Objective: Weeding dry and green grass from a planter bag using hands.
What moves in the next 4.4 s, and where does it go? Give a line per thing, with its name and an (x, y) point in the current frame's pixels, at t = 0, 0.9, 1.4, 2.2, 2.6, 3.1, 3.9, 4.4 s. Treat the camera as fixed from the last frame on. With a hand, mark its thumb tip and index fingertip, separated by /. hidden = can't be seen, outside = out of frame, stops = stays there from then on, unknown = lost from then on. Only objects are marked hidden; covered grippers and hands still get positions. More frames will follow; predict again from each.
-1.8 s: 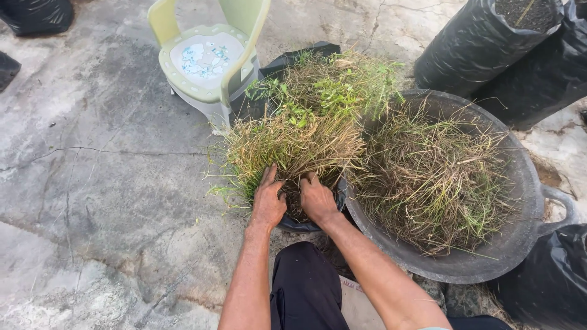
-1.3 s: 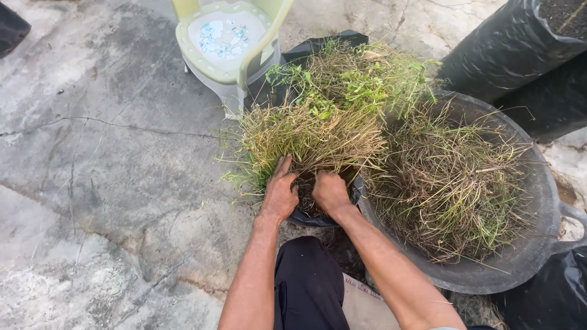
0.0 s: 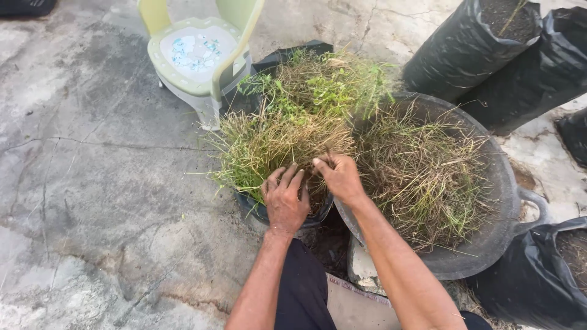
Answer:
small tuft of grass: (327, 161) (439, 196) (454, 200) hidden hidden hidden hidden hidden
left hand: (303, 188)/(300, 171) (433, 207)/(436, 195) (425, 189)/(425, 190) (415, 170)/(408, 132) (412, 181)/(401, 162) (422, 191)/(425, 171) (339, 190)/(341, 177) (295, 197)/(295, 186)
right hand: (316, 162)/(315, 168) (446, 184)/(444, 189) (490, 209)/(486, 208) (491, 186)/(507, 157) (477, 198)/(497, 174) (459, 198)/(481, 178) (363, 188)/(363, 174) (316, 203)/(311, 196)

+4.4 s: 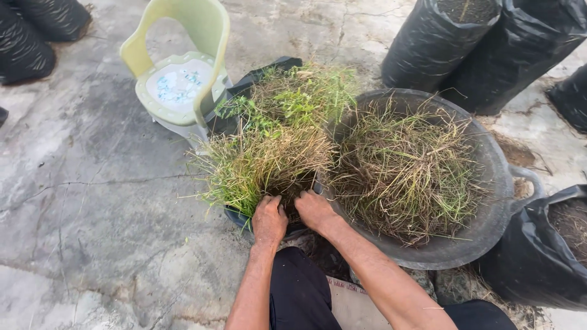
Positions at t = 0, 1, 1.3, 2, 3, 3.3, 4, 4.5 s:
small tuft of grass: hidden hidden hidden (290, 189) (315, 185) (356, 183) (462, 167) hidden
left hand: (280, 206)/(279, 195) (268, 216)/(266, 208) (271, 216)/(269, 212) (275, 207)/(270, 201) (295, 192)/(287, 173) (347, 188)/(353, 169) (432, 162)/(439, 150) (402, 180)/(415, 148)
right hand: (304, 209)/(299, 203) (277, 199)/(277, 191) (279, 196)/(279, 194) (290, 190)/(293, 189) (316, 188)/(318, 191) (358, 187)/(361, 186) (484, 176)/(482, 173) (458, 195)/(462, 170)

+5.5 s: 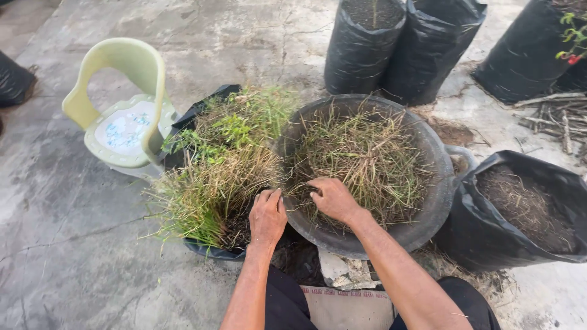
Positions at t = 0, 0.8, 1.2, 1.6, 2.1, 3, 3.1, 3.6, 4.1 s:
few dry grass stalks: hidden hidden hidden hidden hidden hidden hidden (249, 203) (240, 213)
left hand: (281, 200)/(280, 189) (236, 223)/(226, 200) (235, 224)/(225, 200) (235, 224)/(225, 201) (236, 225)/(225, 202) (235, 224)/(225, 201) (234, 223)/(225, 201) (236, 223)/(224, 200) (242, 222)/(241, 207)
right hand: (313, 194)/(311, 183) (259, 210)/(253, 202) (259, 206)/(259, 197) (267, 198)/(269, 198) (258, 196)/(264, 199) (267, 198)/(268, 198) (267, 197)/(269, 197) (250, 213)/(256, 214) (239, 216)/(238, 215)

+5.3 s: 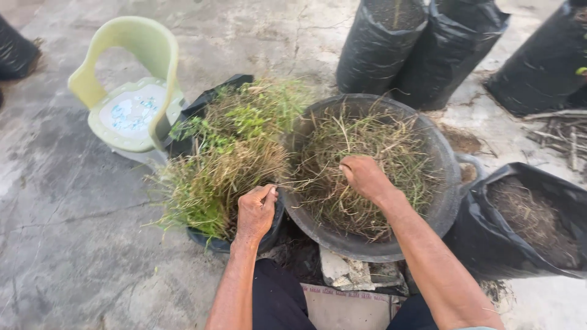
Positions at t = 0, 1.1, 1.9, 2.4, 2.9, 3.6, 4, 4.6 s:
few dry grass stalks: (310, 179) (408, 160) hidden hidden hidden hidden hidden hidden
left hand: (272, 189)/(275, 185) (367, 156)/(365, 157) (352, 178)/(345, 154) (298, 198)/(292, 181) (244, 217)/(242, 207) (225, 231)/(218, 213) (226, 233)/(218, 212) (228, 238)/(217, 213)
right hand: (342, 167)/(341, 165) (458, 172)/(455, 170) (410, 180)/(416, 157) (335, 193)/(341, 170) (274, 213)/(267, 204) (235, 228)/(230, 223) (245, 222)/(242, 218) (239, 224)/(245, 223)

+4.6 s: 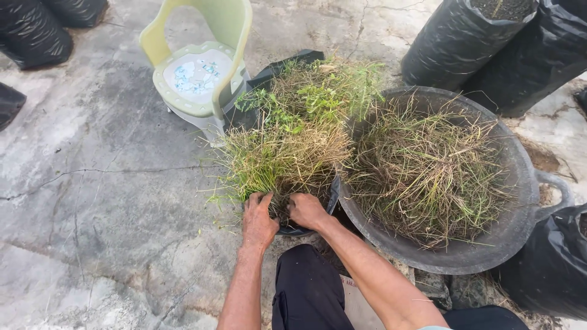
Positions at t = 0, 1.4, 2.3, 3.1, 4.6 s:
small tuft of grass: hidden (299, 200) (300, 190) (328, 182) (458, 181)
left hand: (277, 220)/(270, 193) (296, 210)/(294, 198) (291, 208)/(287, 187) (325, 206)/(304, 188) (444, 183)/(433, 175)
right hand: (288, 208)/(294, 209) (300, 200)/(302, 207) (301, 194)/(300, 195) (326, 181)/(324, 178) (474, 182)/(469, 179)

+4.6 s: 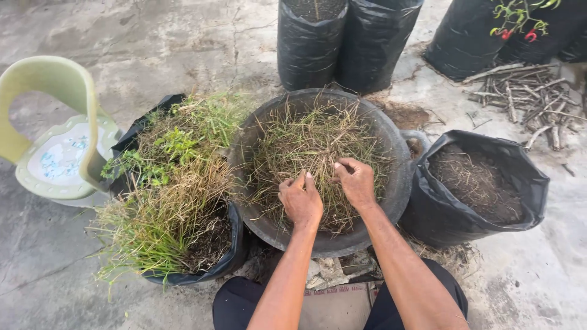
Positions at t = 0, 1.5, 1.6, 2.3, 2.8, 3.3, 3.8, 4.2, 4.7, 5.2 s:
left hand: (309, 176)/(302, 171) (313, 191)/(292, 159) (314, 192)/(296, 167) (292, 193)/(285, 176) (254, 211)/(247, 201) (211, 224)/(207, 209) (202, 237)/(190, 211) stops
right hand: (336, 165)/(334, 163) (351, 180)/(357, 155) (351, 180)/(356, 159) (329, 180)/(331, 163) (282, 196)/(280, 181) (229, 221)/(221, 212) (226, 219)/(213, 209) (223, 214)/(219, 206) (224, 222)/(219, 215) (213, 218)/(207, 207)

